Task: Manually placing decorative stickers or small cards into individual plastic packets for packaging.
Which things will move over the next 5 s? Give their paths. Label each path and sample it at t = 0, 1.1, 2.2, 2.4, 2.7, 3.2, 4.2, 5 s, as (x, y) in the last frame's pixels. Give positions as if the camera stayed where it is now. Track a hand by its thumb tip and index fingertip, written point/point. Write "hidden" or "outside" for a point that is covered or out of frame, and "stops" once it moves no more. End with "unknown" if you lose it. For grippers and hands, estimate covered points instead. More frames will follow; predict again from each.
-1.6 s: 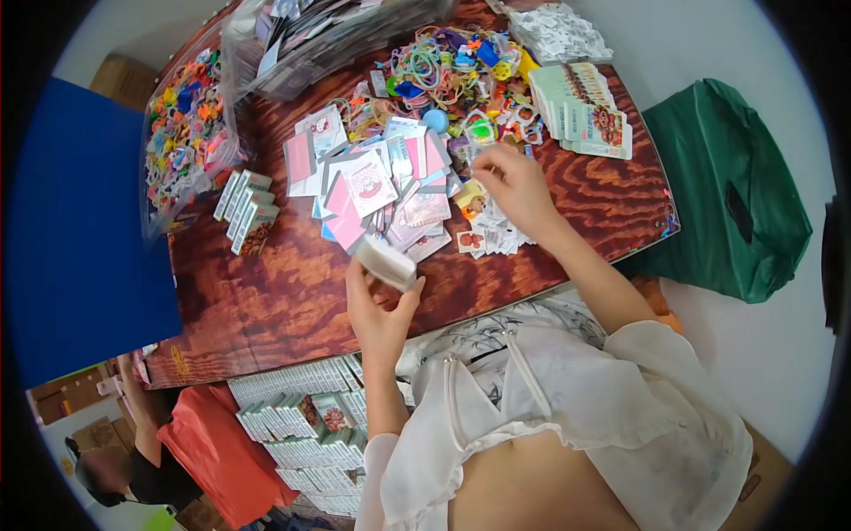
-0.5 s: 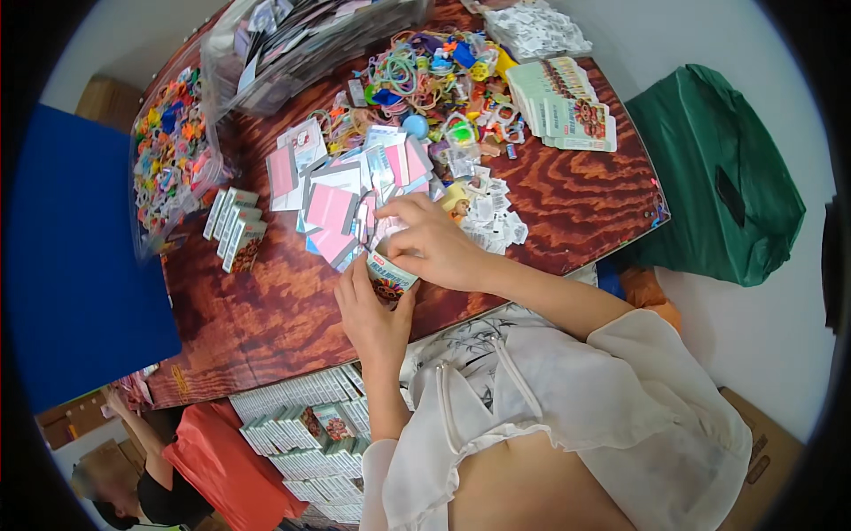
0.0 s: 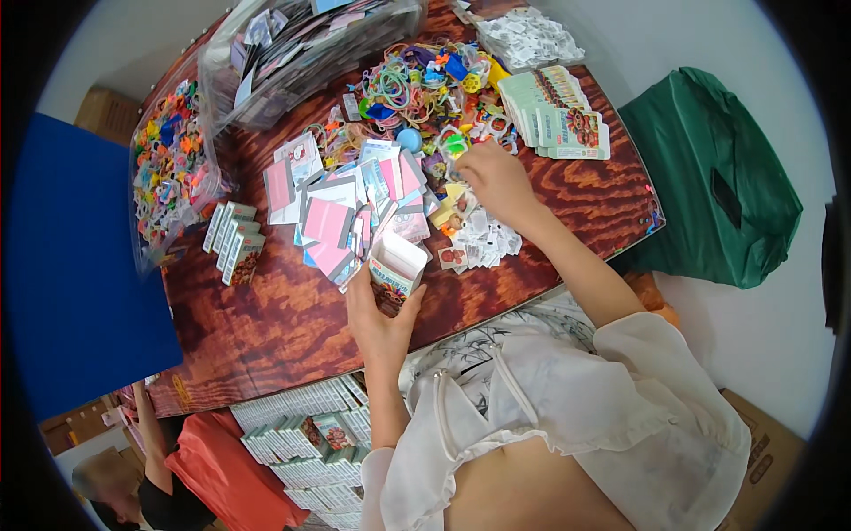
green cartoon-printed carton: (395, 273) (395, 277) (410, 283) (409, 280) (409, 283) (397, 281) (408, 280) (416, 285)
small clear plastic packet: (459, 170) (504, 176) hidden hidden hidden hidden (466, 258) (421, 277)
pastel bead bracelet: hidden hidden hidden hidden (401, 91) (427, 81) (440, 250) hidden
left hand: (416, 290)/(368, 262) (414, 299)/(369, 269) (429, 303)/(382, 272) (428, 301)/(380, 270) (429, 302)/(383, 269) (419, 301)/(369, 273) (433, 296)/(384, 267) (434, 300)/(389, 271)
right hand: (461, 170)/(458, 161) (499, 161)/(497, 161) (491, 137)/(493, 134) (464, 102)/(468, 102) (403, 98)/(406, 94) (430, 80)/(433, 82) (428, 234)/(425, 242) (430, 248)/(408, 237)

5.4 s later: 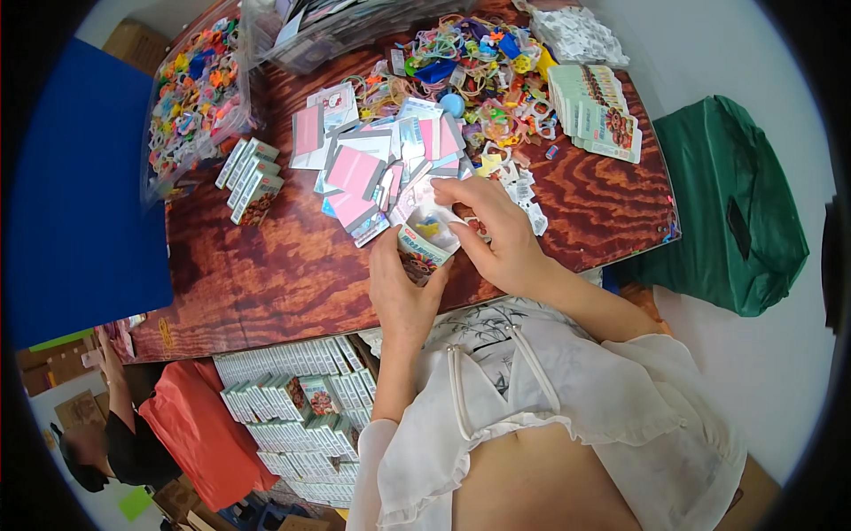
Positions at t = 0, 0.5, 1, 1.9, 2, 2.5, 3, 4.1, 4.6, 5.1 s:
right hand: (450, 231)/(433, 194) (523, 178)/(516, 165) (547, 160)/(551, 151) (525, 196)/(529, 187) (526, 194)/(530, 187) (514, 187)/(516, 180) (517, 185)/(519, 177) (504, 182)/(505, 173) (514, 182)/(509, 174) (495, 194)/(507, 190)

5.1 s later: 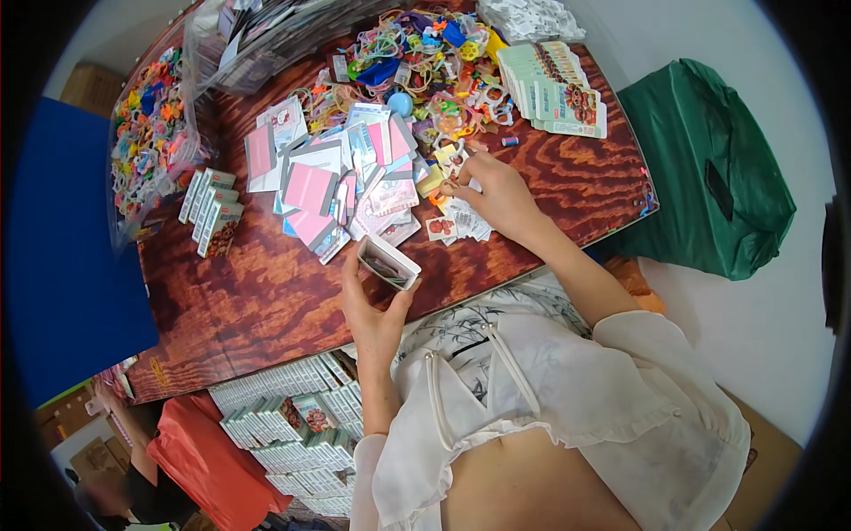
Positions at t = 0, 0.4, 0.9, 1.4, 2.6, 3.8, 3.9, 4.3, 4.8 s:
green cartoon-printed carton: (388, 264) (387, 264) (403, 256) (394, 258) (389, 257) (431, 267) (434, 271) stops
small white sticker: (472, 185) (490, 183) (485, 184) hidden hidden hidden hidden hidden hidden
left hand: (413, 282)/(362, 245) (412, 284)/(360, 243) (416, 277)/(374, 240) (412, 272)/(370, 233) (424, 262)/(367, 239) (420, 276)/(386, 242) (422, 279)/(389, 243) stops
right hand: (457, 190)/(469, 184) (475, 189)/(480, 183) (463, 200)/(464, 196) (406, 240)/(396, 226) (416, 246)/(378, 223) (426, 254)/(422, 243) (426, 252)/(426, 243) (425, 237)/(427, 235) (439, 257)/(430, 249)

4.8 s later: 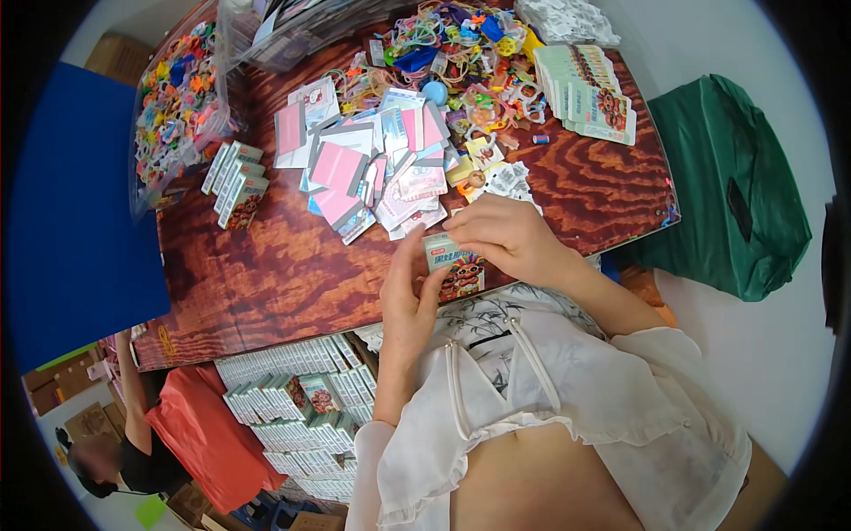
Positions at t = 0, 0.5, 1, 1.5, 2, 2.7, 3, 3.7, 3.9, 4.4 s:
green cartoon-printed carton: (456, 264) (429, 257) (249, 205) stops
green cartoon-printed carton: (600, 113) (600, 113) (600, 113) (615, 126) (480, 235) (461, 240) (463, 234) (478, 263) (474, 262) (456, 256)
left hand: (443, 270)/(420, 231) (406, 262)/(382, 226) (237, 211)/(217, 189) (268, 214)/(236, 189) (484, 267)/(500, 229) (462, 250)/(462, 225) (447, 255)/(421, 213) (466, 267)/(431, 216) (461, 262)/(423, 213) (435, 256)/(416, 211)
right hand: (464, 246)/(455, 237) (457, 229)/(451, 223) (555, 135)/(563, 120) (635, 130)/(635, 125) (503, 219)/(500, 192) (482, 218)/(469, 213) (485, 213)/(477, 183) (475, 221)/(475, 215) (474, 223)/(474, 216) (479, 218)/(477, 214)

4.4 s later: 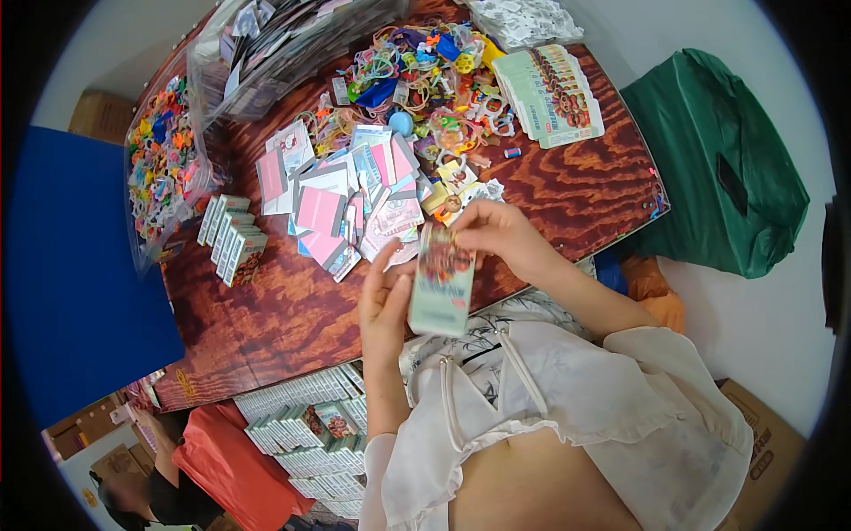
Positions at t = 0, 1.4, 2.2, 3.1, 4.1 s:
green cartoon-printed carton: (443, 280) (364, 282) (364, 288) (400, 260) (420, 251)
pink card packet with gray edge: (320, 210) (358, 193) (374, 218) hidden hidden
left hand: (420, 285)/(398, 242) (393, 301)/(349, 279) (388, 309)/(341, 284) (410, 284)/(369, 252) (433, 276)/(389, 241)
right hand: (457, 244)/(456, 239) (368, 196)/(362, 186) (384, 201)/(386, 201) (460, 204)/(454, 193) (473, 126)/(478, 122)

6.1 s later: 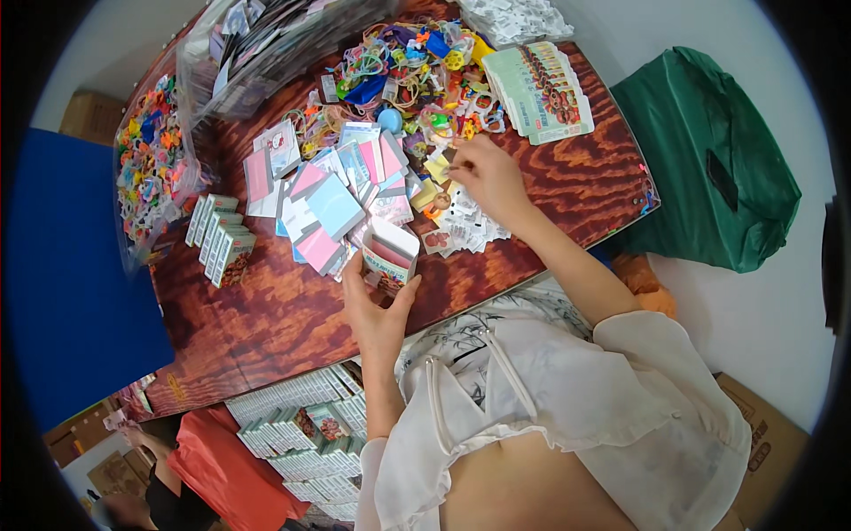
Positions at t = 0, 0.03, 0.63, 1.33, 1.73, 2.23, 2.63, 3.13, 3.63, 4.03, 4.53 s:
green cartoon-printed carton: (390, 258) (390, 258) (390, 259) (408, 261) (402, 272) (420, 262) (429, 278) (439, 284) (439, 286) (444, 287) (378, 277)
pink card packet with gray edge: (390, 250) (390, 250) (391, 251) (413, 252) hidden hidden hidden hidden hidden hidden hidden
small cartoon sticker card: hidden hidden (475, 193) (477, 182) (400, 239) hidden hidden hidden hidden hidden hidden
left hand: (413, 280)/(362, 251) (413, 280)/(362, 251) (416, 281)/(365, 250) (425, 285)/(377, 249) (423, 280)/(377, 247) (422, 278)/(375, 247) (420, 285)/(396, 252) (428, 290)/(396, 252) (429, 289)/(395, 251) (427, 289)/(408, 253) (363, 284)/(340, 261)
right hand: (454, 170)/(459, 164) (458, 169)/(462, 164) (477, 198)/(476, 183) (468, 197)/(467, 181) (416, 262)/(410, 245) (429, 240)/(423, 213) (438, 248)/(429, 241) (427, 251)/(427, 247) (432, 253)/(433, 251) (453, 265)/(440, 258) (445, 248)/(436, 239)

